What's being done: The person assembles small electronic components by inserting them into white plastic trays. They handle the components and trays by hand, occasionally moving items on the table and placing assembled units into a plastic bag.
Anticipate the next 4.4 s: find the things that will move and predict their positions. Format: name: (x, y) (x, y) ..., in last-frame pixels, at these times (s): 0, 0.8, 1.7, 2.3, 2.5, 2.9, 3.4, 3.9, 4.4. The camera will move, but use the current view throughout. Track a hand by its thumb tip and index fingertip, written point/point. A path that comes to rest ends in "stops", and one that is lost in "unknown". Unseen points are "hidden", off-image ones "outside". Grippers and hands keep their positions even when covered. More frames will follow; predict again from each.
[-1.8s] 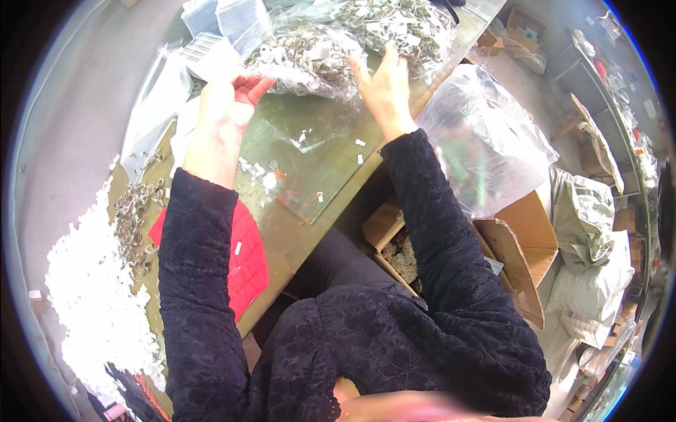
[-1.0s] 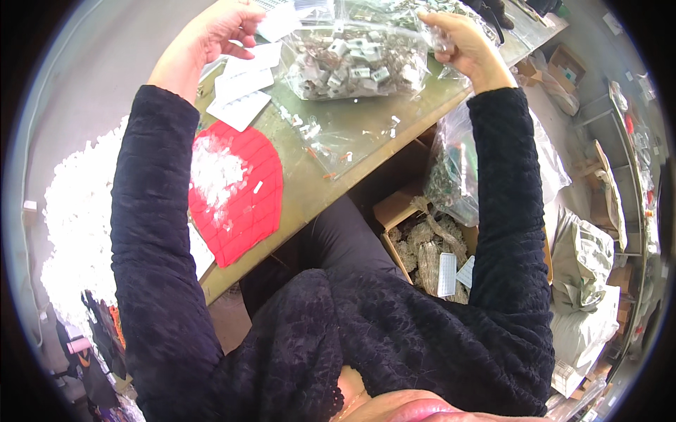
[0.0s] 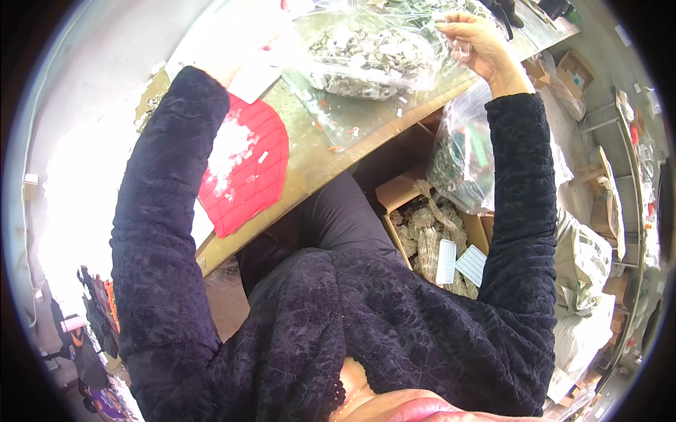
clear bag of tagged metal parts: (368, 58) (355, 50) (359, 61) (359, 64) (357, 61) (357, 62) (359, 65) (349, 67) (342, 65)
left hand: (287, 17)/(286, 15) (280, 23)/(287, 31) (258, 4)/(267, 0) (246, 5)/(254, 2) (232, 13)/(240, 6) (276, 20)/(280, 16) (281, 5)/(288, 9) (277, 1)/(286, 11) (292, 12)/(292, 8)
right hand: (442, 23)/(442, 19) (466, 11)/(459, 13) (489, 10)/(480, 5) (436, 57)/(437, 37) (443, 31)/(432, 26) (460, 33)/(450, 26) (467, 24)/(461, 28) (495, 22)/(487, 20) (483, 18)/(478, 20)

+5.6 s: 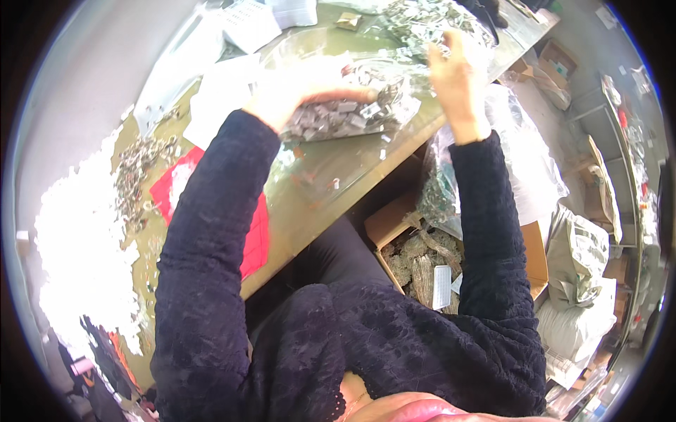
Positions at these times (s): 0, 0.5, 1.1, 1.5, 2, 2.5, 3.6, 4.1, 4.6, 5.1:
clear bag of tagged metal parts: (349, 103) (326, 109) (327, 107) (365, 45) (434, 16) (420, 11) stops
large translucent plastic bag: outside outside outside outside outside outside outside (363, 20) (367, 115) (375, 146)
left hand: (366, 97)/(363, 74) (276, 131)/(271, 89) (292, 116)/(287, 89) (316, 12)/(312, 17) (386, 103)/(382, 66) (371, 107)/(374, 82) (362, 118)/(366, 87) (361, 110)/(365, 83) (276, 114)/(282, 100) (303, 148)/(291, 120)
right hand: (414, 57)/(421, 46) (349, 95)/(352, 69) (375, 159)/(384, 81) (414, 60)/(409, 44) (472, 15)/(468, 13) outside outside unknown

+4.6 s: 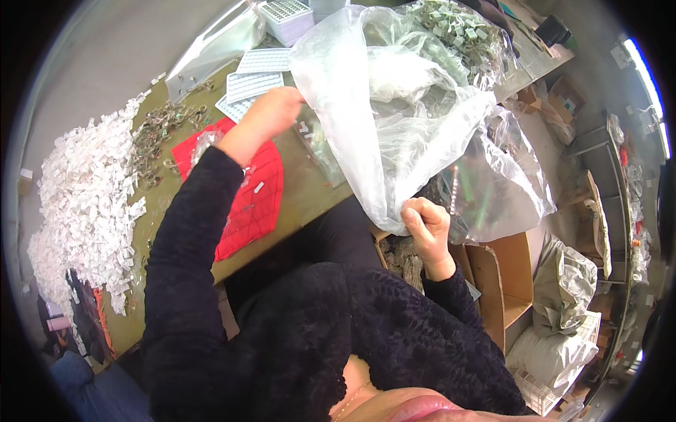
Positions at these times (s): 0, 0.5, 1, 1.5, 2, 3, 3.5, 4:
large translucent plastic bag: (386, 111) (389, 138) (382, 160) (368, 149) (355, 133) (345, 153) (347, 151) (376, 147)
small white plastic bundle: (399, 74) (399, 74) (385, 104) (363, 107) (351, 105) (365, 106) (457, 94) hidden
left hand: (305, 102)/(311, 91) (325, 134)/(318, 109) (319, 167)/(326, 160) (312, 177)/(319, 173) (285, 167)/(293, 164) (258, 163)/(263, 151) (268, 176)/(276, 172) (307, 200)/(303, 204)
right hand: (399, 210)/(404, 219) (350, 259)/(360, 254) (384, 124)/(393, 84) (369, 129)/(377, 110) (356, 130)/(367, 108) (368, 126)/(379, 107) (462, 110)/(467, 88) outside

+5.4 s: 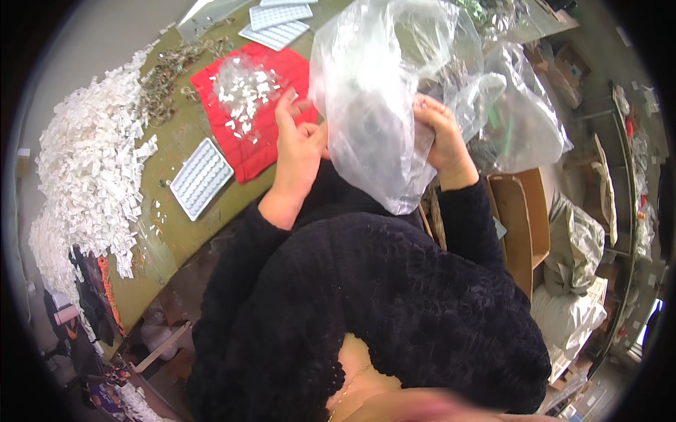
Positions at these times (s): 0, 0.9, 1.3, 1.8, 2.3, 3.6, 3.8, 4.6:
large translucent plastic bag: (386, 100) (454, 79) (405, 25) (368, 38) (361, 52) (300, 48) (315, 44) (336, 53)
left hand: (327, 119)/(295, 92) (417, 135)/(373, 54) (304, 19)/(308, 16) (246, 38)/(246, 33) (357, 68)/(358, 51) outside outside outside
right hand: (415, 111)/(404, 104) outside unknown

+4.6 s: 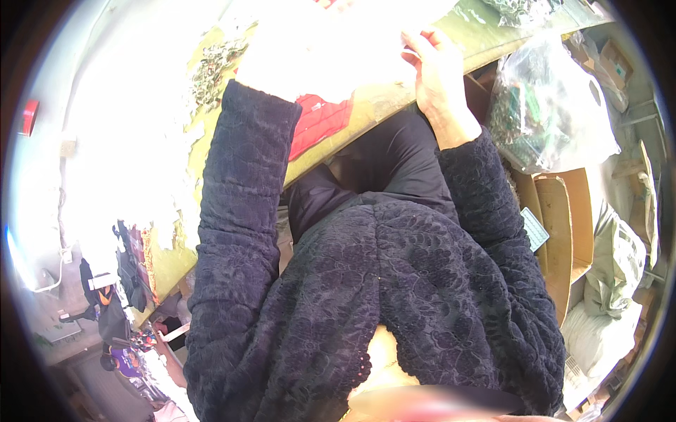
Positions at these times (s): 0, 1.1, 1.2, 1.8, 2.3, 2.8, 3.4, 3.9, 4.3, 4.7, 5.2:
large translucent plastic bag: (364, 42) (379, 47) (383, 48) (463, 83) (444, 145) (413, 184) (437, 34) (461, 51) (455, 54) stops
stack of flat clear zip bags: (253, 1) (253, 1) (253, 1) (253, 1) (253, 1) (253, 1) (253, 1) outside outside (240, 4) outside
left hand: outside (365, 78)/(358, 74) (356, 75)/(353, 74) (444, 144)/(439, 107) (423, 183)/(434, 173) (422, 181)/(420, 139) (422, 18)/(429, 14) outside outside outside outside
right hand: (407, 34)/(406, 30) (435, 47)/(425, 45) (444, 49)/(438, 47) (444, 151)/(439, 142) (484, 232)/(484, 181) (417, 194)/(412, 170) (422, 56)/(420, 13) (452, 66)/(448, 41) (445, 71)/(444, 45) (434, 63)/(440, 43) (435, 71)/(439, 41)

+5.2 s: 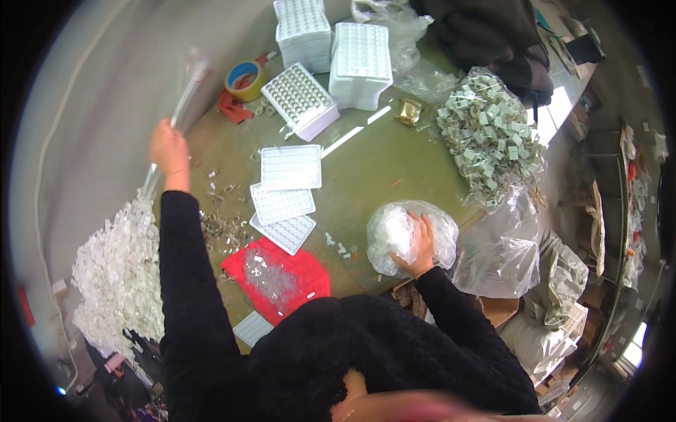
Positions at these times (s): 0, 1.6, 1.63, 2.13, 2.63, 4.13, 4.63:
large translucent plastic bag: (410, 238) (415, 235) (414, 232) (428, 240) (407, 234) (420, 235) (420, 235)
stack of flat clear zip bags: (177, 118) (212, 129) stops
black jacket: (488, 37) (488, 37) (488, 37) (488, 37) (488, 37) (500, 14) hidden
left hand: (172, 131)/(170, 121) (365, 239)/(394, 198) (363, 237)/(392, 197) (360, 220)/(394, 183) (368, 240)/(398, 195) (394, 198)/(400, 166) (396, 198)/(403, 164)
right hand: (392, 251)/(401, 223) (368, 236)/(381, 212) (368, 234)/(381, 210) (386, 237)/(398, 225) (397, 294)/(401, 289) (552, 13)/(546, 6) unknown

